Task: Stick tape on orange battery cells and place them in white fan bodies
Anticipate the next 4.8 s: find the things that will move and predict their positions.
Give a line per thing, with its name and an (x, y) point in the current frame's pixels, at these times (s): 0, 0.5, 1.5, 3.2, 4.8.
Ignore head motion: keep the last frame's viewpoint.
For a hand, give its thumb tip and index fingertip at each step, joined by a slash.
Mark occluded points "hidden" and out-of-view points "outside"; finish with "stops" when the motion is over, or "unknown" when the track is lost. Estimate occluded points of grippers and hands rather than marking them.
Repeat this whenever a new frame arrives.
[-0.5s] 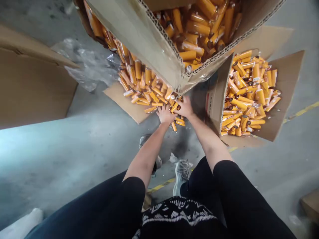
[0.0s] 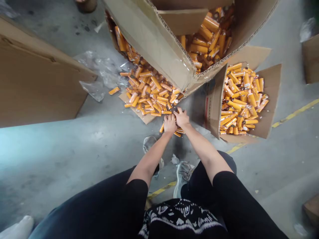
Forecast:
large handful of orange battery cells: (175, 121) (179, 127) (244, 125) hidden hidden
small handful of orange battery cells: hidden hidden (170, 136) (179, 138) hidden
small handful of orange battery cells: hidden hidden (192, 134) (184, 109) (232, 138)
left hand: (174, 122)/(173, 115) (175, 126)/(177, 120) (230, 128)/(239, 120) (176, 140)/(178, 138) unknown
right hand: (176, 117)/(173, 114) (176, 125)/(178, 123) (241, 124)/(241, 118) (185, 114)/(187, 111) (223, 131)/(231, 112)

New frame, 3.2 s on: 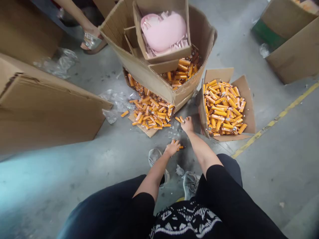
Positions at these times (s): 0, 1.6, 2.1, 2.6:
small handful of orange battery cells: (180, 120) (220, 135) hidden hidden
right hand: (182, 124)/(183, 122) (211, 130)/(211, 113) (229, 141)/(237, 134) (209, 138)/(210, 131)

